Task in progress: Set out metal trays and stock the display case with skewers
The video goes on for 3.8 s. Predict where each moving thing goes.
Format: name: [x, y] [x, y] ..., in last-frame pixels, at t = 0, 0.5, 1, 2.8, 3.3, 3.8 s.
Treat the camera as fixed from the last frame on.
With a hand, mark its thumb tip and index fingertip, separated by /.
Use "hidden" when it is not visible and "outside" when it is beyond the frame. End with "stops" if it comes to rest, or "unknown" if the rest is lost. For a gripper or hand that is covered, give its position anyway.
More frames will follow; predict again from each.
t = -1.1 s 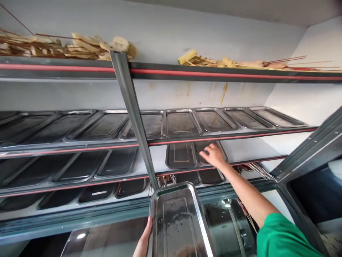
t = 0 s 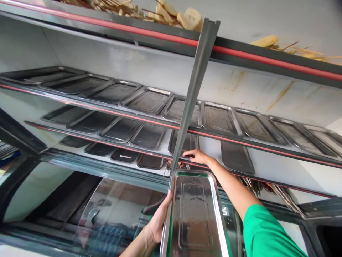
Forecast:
rectangular metal tray: [237, 157] [241, 156] [216, 149] [226, 145] stops
rectangular metal tray: [195, 216] [199, 212] [194, 211] [259, 205] [262, 171] [264, 154]
right hand: [190, 159]/[182, 157] [221, 155]/[222, 152] [198, 150]/[199, 149] [286, 239]/[286, 221] unknown

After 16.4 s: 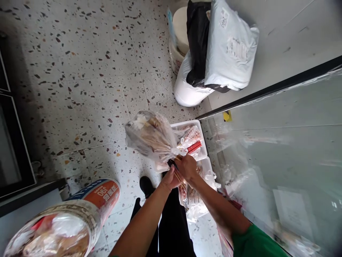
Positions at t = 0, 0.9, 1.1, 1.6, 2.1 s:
bunch of seafood skewers: [159, 143] [175, 160] stops
clear plastic bag: [150, 134] [176, 148] stops
left hand: [175, 161]/[181, 162] [180, 170]/[180, 176] [178, 173]/[178, 175] [176, 175]/[173, 178] [175, 169]/[173, 177]
right hand: [175, 158]/[176, 160] [175, 174]/[171, 173] [174, 177]/[173, 176] [180, 157]/[180, 157] unknown

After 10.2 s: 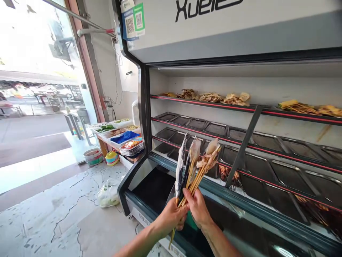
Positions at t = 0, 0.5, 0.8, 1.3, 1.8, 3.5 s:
bunch of seafood skewers: [193, 170] [164, 135] [153, 130] [158, 144] [156, 151] [132, 160]
left hand: [193, 205]/[185, 210] [157, 145]/[158, 155] [145, 141]/[142, 148] [147, 152]/[144, 159] [151, 155]/[149, 161] [118, 170]/[117, 176]
right hand: [185, 188]/[184, 188] [157, 143]/[160, 146] [144, 136]/[147, 139] [150, 149]/[150, 154] [153, 156]/[152, 159] [118, 172]/[120, 171]

